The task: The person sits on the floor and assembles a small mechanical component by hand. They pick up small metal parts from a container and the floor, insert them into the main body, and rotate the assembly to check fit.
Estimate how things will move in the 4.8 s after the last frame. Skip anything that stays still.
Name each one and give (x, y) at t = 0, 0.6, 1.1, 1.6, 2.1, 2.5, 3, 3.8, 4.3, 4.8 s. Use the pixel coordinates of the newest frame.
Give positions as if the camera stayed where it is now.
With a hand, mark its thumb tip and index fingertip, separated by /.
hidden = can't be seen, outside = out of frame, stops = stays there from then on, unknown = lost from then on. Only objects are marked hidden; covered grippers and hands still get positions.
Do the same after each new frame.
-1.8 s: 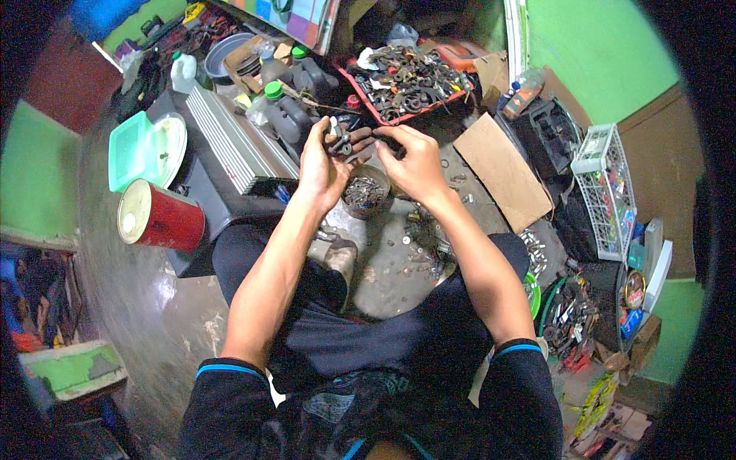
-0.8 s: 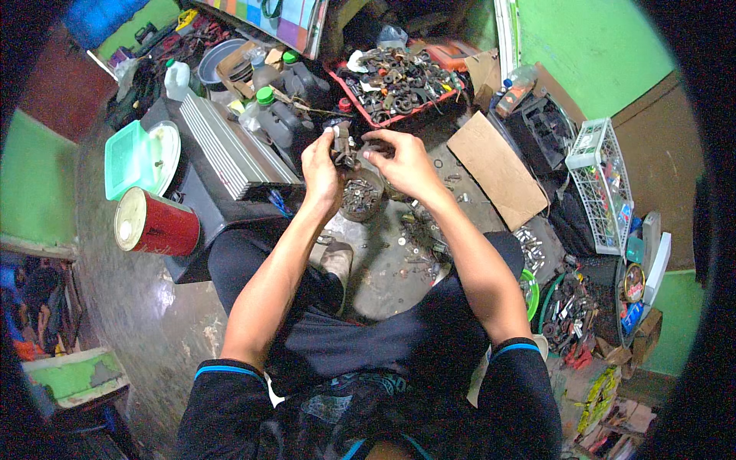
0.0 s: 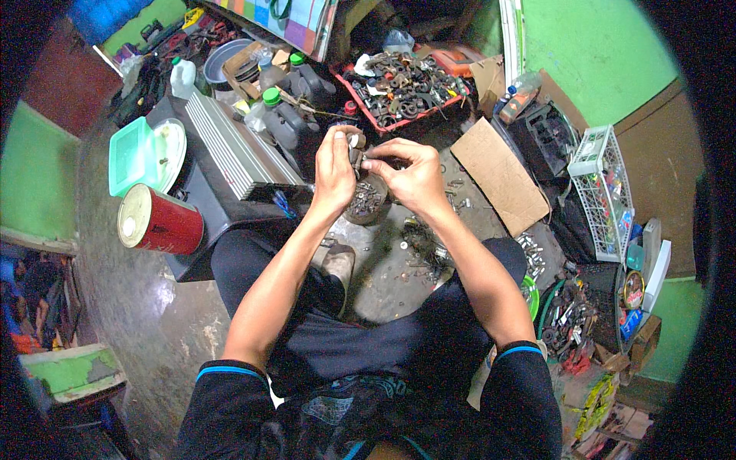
small bunch of metal nuts and bushings: (358, 152) (354, 150) (342, 151) (336, 139) (354, 136) (354, 140) (345, 139) (352, 144) (351, 145) (344, 141)
left hand: (340, 130)/(358, 134) (336, 132)/(357, 138) (322, 136)/(340, 139) (319, 121)/(333, 117) (362, 140)/(360, 120) (347, 136)/(346, 123) (332, 127)/(336, 124) (357, 142)/(350, 126) (355, 143)/(349, 130) (344, 135)/(340, 127)
right hand: (368, 167)/(370, 156) (366, 167)/(367, 156) (370, 160)/(370, 151) (371, 162)/(374, 151) (371, 157)/(375, 140) (378, 150)/(380, 141) (376, 147)/(380, 136) (372, 158)/(369, 141) (377, 149)/(381, 137) (375, 154)/(375, 135)

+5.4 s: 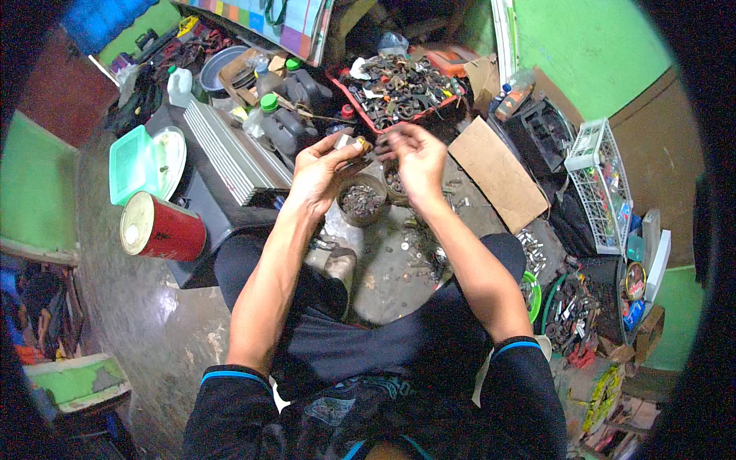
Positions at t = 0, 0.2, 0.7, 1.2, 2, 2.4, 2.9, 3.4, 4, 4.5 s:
small bunch of metal nuts and bushings: (353, 147) (343, 142) (354, 148) (342, 139) (338, 144) (354, 148) (346, 138) (376, 155) (432, 172) (488, 198)
left hand: (354, 144)/(351, 132) (333, 134)/(339, 129) (342, 137)/(350, 133) (349, 146)/(340, 128) (346, 144)/(333, 131) (361, 156)/(346, 146) (358, 146)/(337, 122) (378, 165)/(373, 137) (432, 182)/(425, 158) (487, 203)/(484, 181)
right hand: (393, 132)/(390, 128) (390, 140)/(389, 134) (368, 156)/(370, 139) (370, 161)/(372, 154) (371, 164)/(374, 152) (366, 165)/(372, 158) (378, 154)/(381, 143) (397, 154)/(387, 136) (436, 188)/(438, 161) (487, 209)/(494, 189)

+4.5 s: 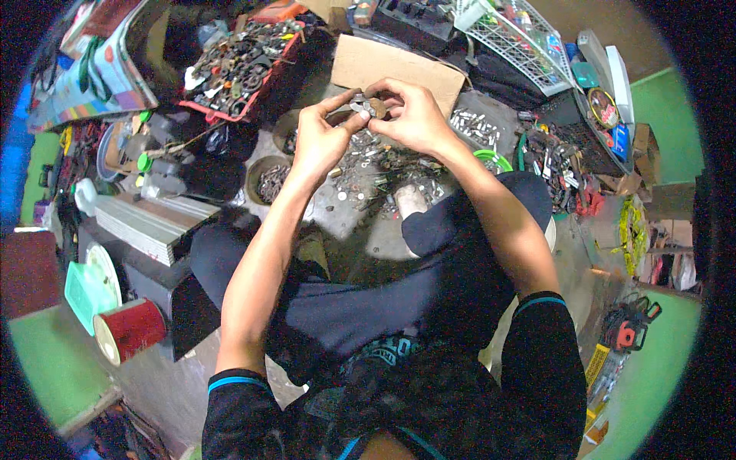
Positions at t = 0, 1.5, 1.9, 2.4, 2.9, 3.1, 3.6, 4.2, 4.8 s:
left hand: (365, 115)/(353, 94) (312, 88)/(306, 82) (304, 85)/(297, 80) (303, 82)/(297, 77) (294, 88)/(287, 83) (289, 87)/(284, 81) (263, 100)/(257, 95) (221, 126)/(216, 121) (246, 142)/(237, 129)
right hand: (374, 120)/(369, 95) (401, 182)/(404, 174) (402, 176)/(407, 167) (426, 166)/(428, 161) (401, 184)/(404, 161) (395, 171)/(400, 150) (381, 181)/(381, 157) (389, 174)/(392, 151) (385, 101)/(380, 79)

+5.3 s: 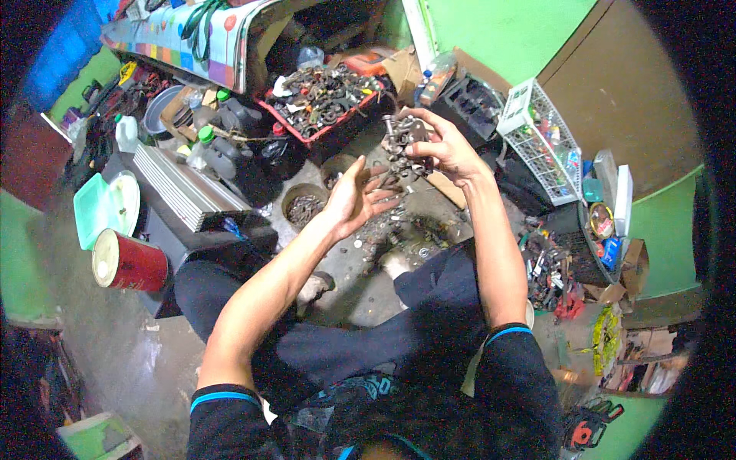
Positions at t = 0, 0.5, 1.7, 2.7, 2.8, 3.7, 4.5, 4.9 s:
large handful of assorted bolts and nuts: (407, 144) (324, 187) (293, 197) (274, 188) (270, 187) (262, 187) (267, 188) (261, 185)
left hand: (360, 157)/(385, 170) (290, 167)/(321, 163) (247, 175)/(292, 169) (242, 171)/(273, 160) (239, 170)/(270, 158) (235, 172)/(265, 157) (237, 173)/(266, 159) (232, 170)/(264, 153)
right hand: (409, 150)/(401, 116) (325, 204)/(318, 167) (313, 193)/(308, 178) (350, 154)/(349, 146) (351, 153)/(347, 146) (309, 150)/(305, 140) (306, 156)/(305, 150) (294, 157)/(290, 142)

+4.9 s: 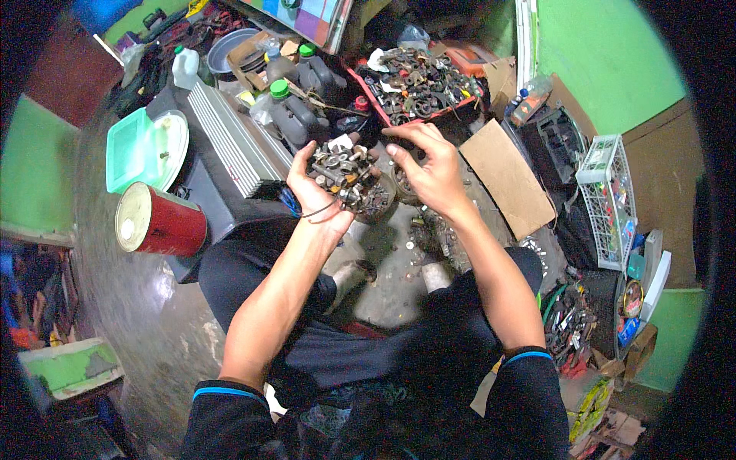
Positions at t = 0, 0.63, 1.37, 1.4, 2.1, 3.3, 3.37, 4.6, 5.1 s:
large handful of assorted bolts and nuts: (343, 171) (357, 174) (341, 174) (337, 173) (341, 176) (334, 173) (334, 170) (328, 167) (336, 174)
left hand: (312, 143)/(356, 136) (333, 143)/(363, 144) (313, 146)/(352, 137) (310, 145)/(349, 137) (312, 149)/(350, 140) (310, 148)/(349, 139) (308, 148)/(348, 139) (297, 150)/(327, 142) (306, 156)/(326, 147)
right hand: (391, 152)/(390, 133) (393, 173)/(391, 151) (403, 157)/(398, 141) (401, 159)/(397, 144) (374, 192)/(374, 169) (399, 160)/(394, 138) (392, 155)/(388, 134) (384, 165)/(382, 154) (360, 204)/(358, 171)

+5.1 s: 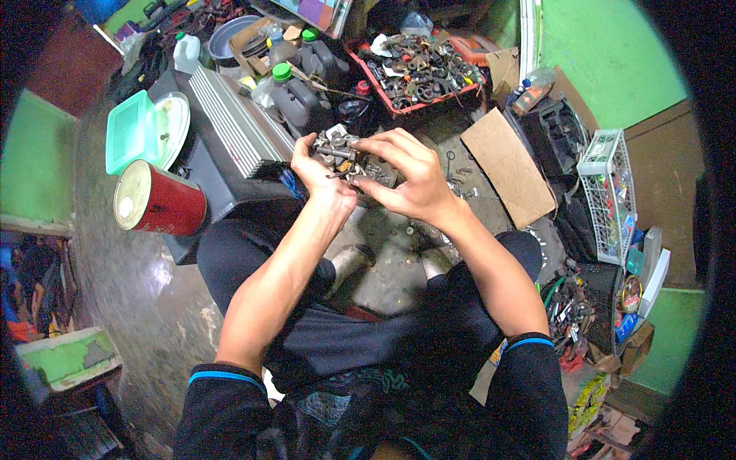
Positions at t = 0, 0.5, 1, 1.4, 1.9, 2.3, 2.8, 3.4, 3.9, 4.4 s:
large handful of assorted bolts and nuts: (339, 154) (347, 158) (348, 158) (330, 145) (335, 147) (349, 147) (359, 155) (331, 136) (337, 137) (327, 134)
bent metal rod: (335, 151) (349, 159) (349, 154) hidden hidden hidden hidden hidden hidden hidden
left hand: (309, 136)/(330, 127) (316, 133)/(331, 131) (317, 134)/(332, 132) (301, 129)/(323, 125) (306, 131)/(328, 125) (318, 130)/(341, 129) (332, 134)/(352, 139) (298, 121)/(317, 111) (305, 125)/(320, 119) (298, 124)/(314, 115)
right hand: (363, 183)/(362, 149) (374, 179)/(369, 155) (377, 177)/(376, 162) (400, 154)/(398, 141) (391, 148)/(390, 136) (368, 168)/(366, 141) (379, 161)/(381, 145) (395, 148)/(392, 132) (369, 154)/(372, 130) (388, 133)/(388, 119)

